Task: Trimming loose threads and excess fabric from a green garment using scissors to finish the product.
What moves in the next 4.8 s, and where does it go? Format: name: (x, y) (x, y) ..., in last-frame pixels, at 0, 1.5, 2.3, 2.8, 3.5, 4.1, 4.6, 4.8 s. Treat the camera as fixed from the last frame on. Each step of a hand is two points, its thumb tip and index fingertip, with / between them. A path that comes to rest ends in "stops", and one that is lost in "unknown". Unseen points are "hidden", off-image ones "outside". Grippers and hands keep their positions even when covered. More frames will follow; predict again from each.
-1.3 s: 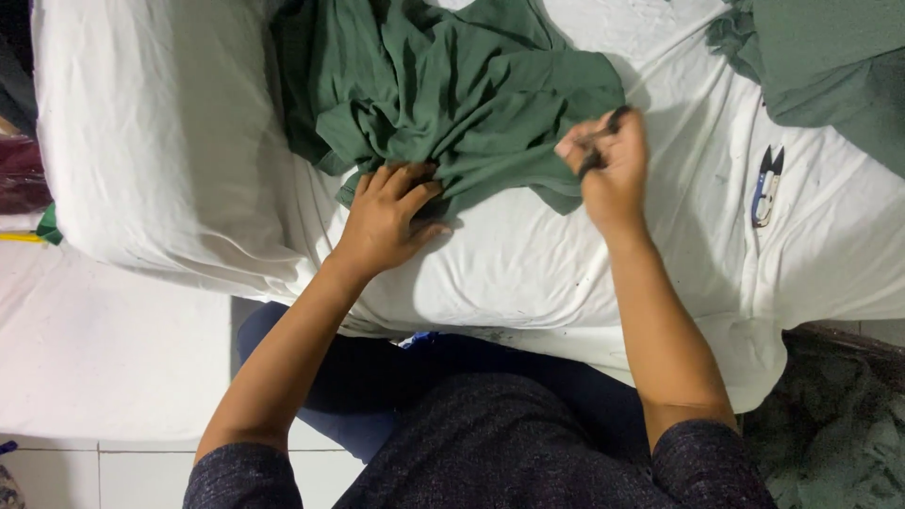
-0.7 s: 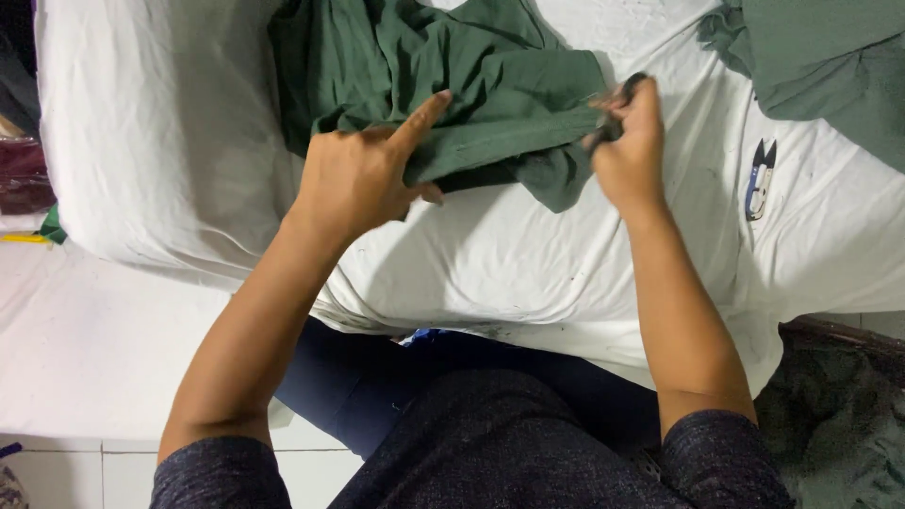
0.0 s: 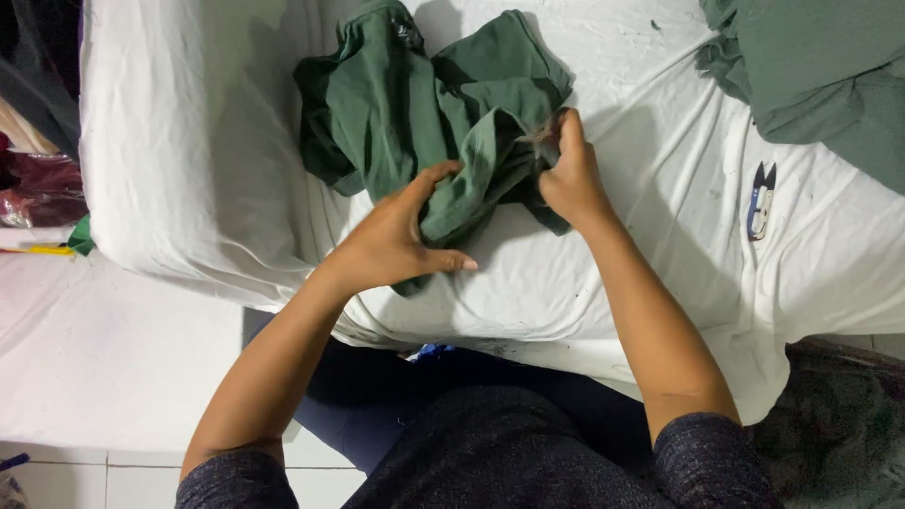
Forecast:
green crinkled garment: (431, 127) (535, 157) (475, 159) (480, 165) stops
black-handled scissors: (543, 139) (799, 88) (587, 201) (616, 220) (545, 252) (531, 316) (517, 183) (567, 169)
left hand: (462, 258)/(452, 163) (408, 137)/(385, 96) (469, 229)/(465, 179) (473, 231)/(460, 181) (453, 212)/(446, 191) (494, 326)/(474, 325) (440, 172)/(435, 168) (454, 148)/(446, 131)
right hand: (536, 163)/(551, 136) (706, 95)/(792, 39) (556, 211)/(585, 188) (595, 212)/(623, 215) (516, 258)/(545, 244) (502, 325)/(522, 306) (516, 200)/(546, 177) (536, 180)/(576, 169)

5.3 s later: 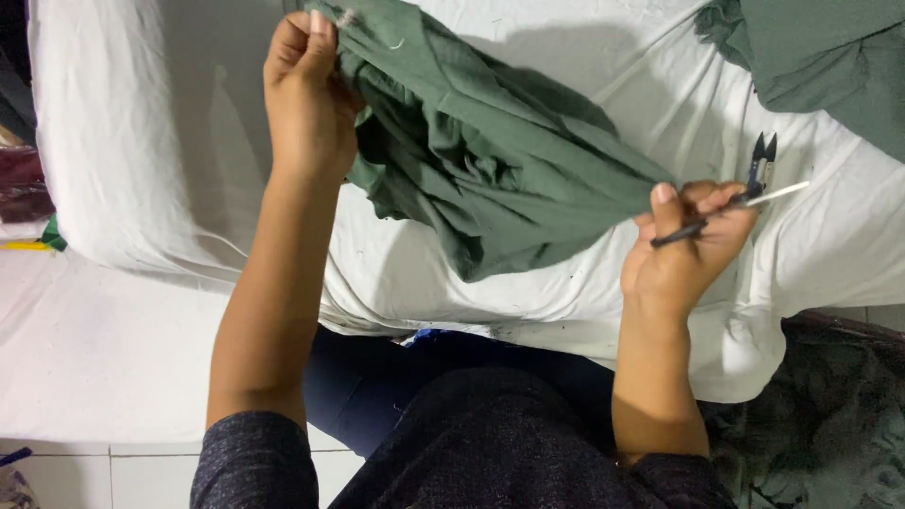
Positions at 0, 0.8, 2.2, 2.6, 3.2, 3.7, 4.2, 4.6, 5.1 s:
green crinkled garment: (488, 148) (476, 165) (492, 142) (479, 148) (463, 147) (491, 158) (476, 159) (490, 153) (473, 160)
black-handled scissors: (728, 208) (577, 93) (683, 149) (678, 192) (523, 132) (667, 184) (561, 155) (587, 260) (530, 164)
left hand: (329, 20)/(331, 51) (461, 165)/(441, 143) (407, 141)/(413, 96) (454, 185)/(469, 172) (470, 177)/(441, 135) (372, 132)/(384, 129) (406, 165)/(357, 127) (480, 194)/(505, 180) (431, 231)/(442, 229)
right hand: (661, 188)/(706, 201) (536, 121)/(577, 100) (640, 145)/(663, 158) (642, 188)/(674, 194) (525, 148)/(550, 121) (643, 175)/(678, 171) (547, 172)/(590, 153) (558, 258)/(589, 248) (534, 186)/(567, 151)

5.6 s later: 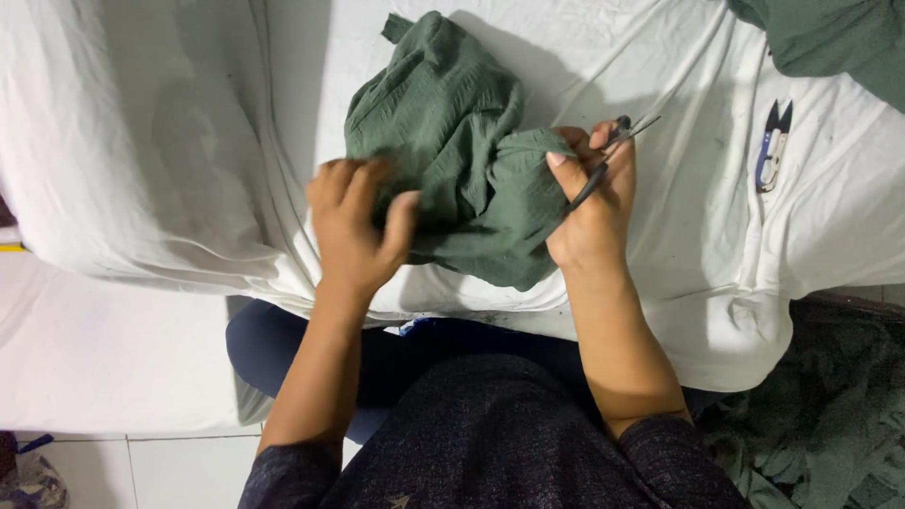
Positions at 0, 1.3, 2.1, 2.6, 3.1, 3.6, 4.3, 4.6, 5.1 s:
green crinkled garment: (452, 156) (467, 49) (471, 91) (444, 111) (453, 123) (416, 133) (443, 131) (435, 137) (436, 131)
black-handled scissors: (611, 148) outside (674, 186) (571, 115) (706, 179) (615, 173) (666, 147) (632, 158) (645, 138)
left hand: (413, 196)/(399, 176) (239, 26)/(202, 55) (438, 134)/(432, 120) (456, 260)/(450, 251) (491, 148)/(483, 114) (488, 87)/(501, 88) (505, 234)/(499, 224) (503, 192)/(490, 173) (433, 120)/(447, 132)
right hand: (555, 149)/(601, 141) outside (635, 168)/(672, 182) (552, 129)/(605, 106) (653, 179)/(676, 177) (554, 170)/(636, 139) (622, 136)/(615, 121) (586, 159)/(585, 140) (610, 125)/(658, 128)

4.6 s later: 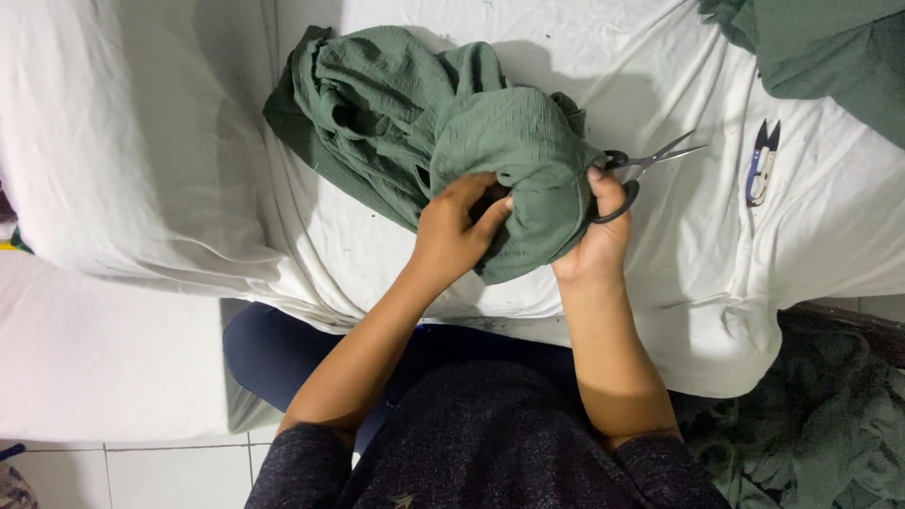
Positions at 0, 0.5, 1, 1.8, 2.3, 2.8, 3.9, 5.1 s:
green crinkled garment: (445, 144) (449, 138) (448, 133) (438, 145) (444, 149) (442, 146) (439, 146) (491, 45)
black-handled scissors: (636, 170) (648, 151) (599, 221) (632, 241) (644, 226) (626, 242) (611, 191) outside
left hand: (512, 199)/(498, 180) (451, 127)/(462, 139) (432, 133)/(449, 137) (404, 173)/(421, 170) (422, 168)/(431, 176) (542, 252)/(511, 206) (408, 180)/(423, 184) outside
right hand: (592, 169)/(591, 151) (615, 138)/(661, 142) (542, 206)/(581, 200) (565, 249)/(597, 236) (580, 229)/(609, 220) (555, 224)/(615, 218) (563, 204)/(577, 192) (647, 15)/(694, 1)

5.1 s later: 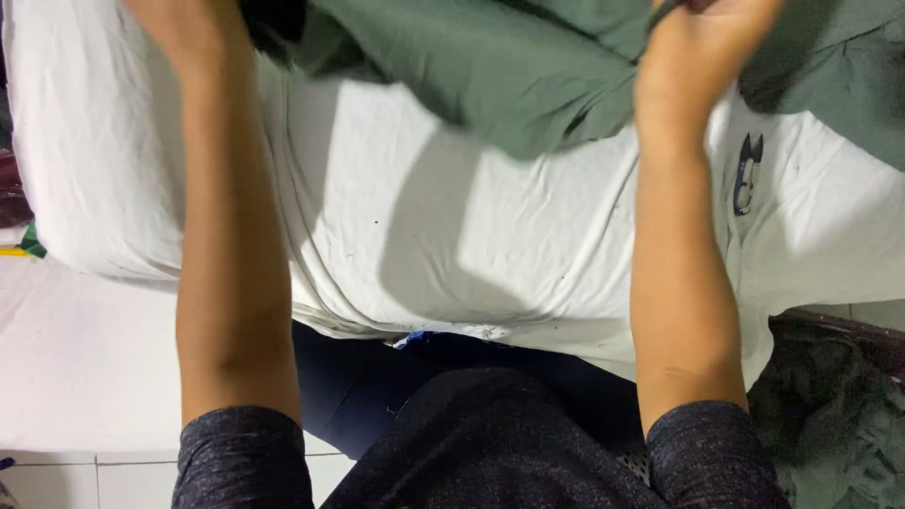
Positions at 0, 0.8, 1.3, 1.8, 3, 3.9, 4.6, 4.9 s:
green crinkled garment: (488, 57) (489, 130) (508, 125) (496, 144) (508, 137) stops
black-handled scissors: (665, 9) (561, 206) (522, 191) (594, 179) (559, 194) (568, 199) (543, 208) (543, 243)
left hand: outside (451, 256)/(438, 239) (447, 234)/(437, 232) (382, 231)/(369, 217) (437, 184)/(423, 181) (385, 185)/(392, 191) (398, 202)/(392, 197) (437, 285)/(444, 259)
right hand: (632, 32)/(673, 18) (514, 206)/(552, 203) (487, 200)/(539, 176) (555, 181)/(566, 177) (517, 196)/(545, 191) (517, 185)/(559, 192) (521, 218)/(554, 193) (510, 254)/(542, 221)

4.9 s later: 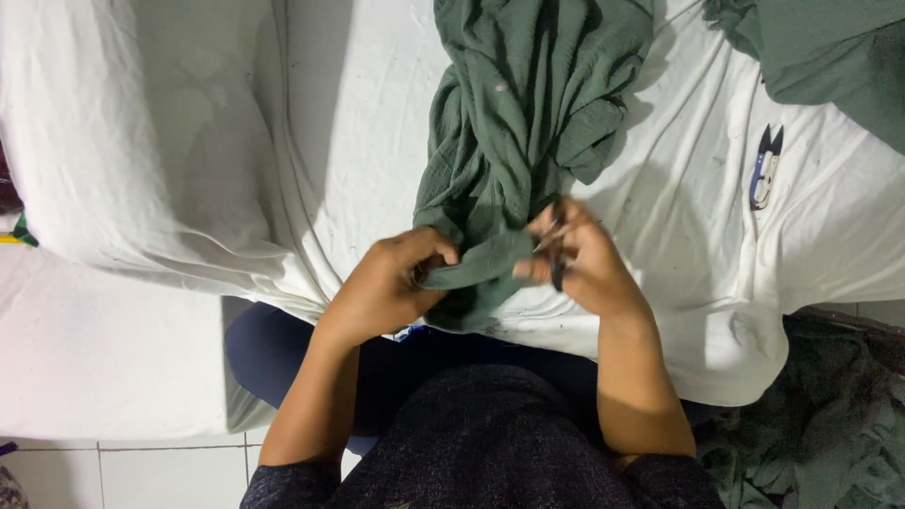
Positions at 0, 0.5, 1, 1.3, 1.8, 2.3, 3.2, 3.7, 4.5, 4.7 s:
green crinkled garment: (520, 134) (515, 126) (471, 154) (467, 146) (463, 151) (496, 135) (494, 142) (508, 137) (487, 146) (481, 144)
black-handled scissors: (554, 240) (506, 63) (595, 247) (524, 254) (674, 232) (562, 227) (578, 228) (574, 211) (579, 173) (684, 175)
left hand: (443, 283)/(452, 257) (456, 280)/(433, 276) (274, 147)/(271, 148) (230, 120)/(245, 125) (141, 79)/(161, 21) (287, 133)/(269, 113) (391, 159)/(388, 160) (390, 179)/(393, 141) (332, 244)/(323, 198) (309, 248)/(323, 206)
right hand: (519, 252)/(554, 218) (509, 84)/(523, 50) (560, 248)/(584, 236) (487, 271)/(519, 233) (599, 222)/(637, 216) (532, 226)/(570, 222) (567, 231)/(589, 219) (550, 227)/(574, 196) (570, 188)/(609, 156) (656, 176)/(689, 160)

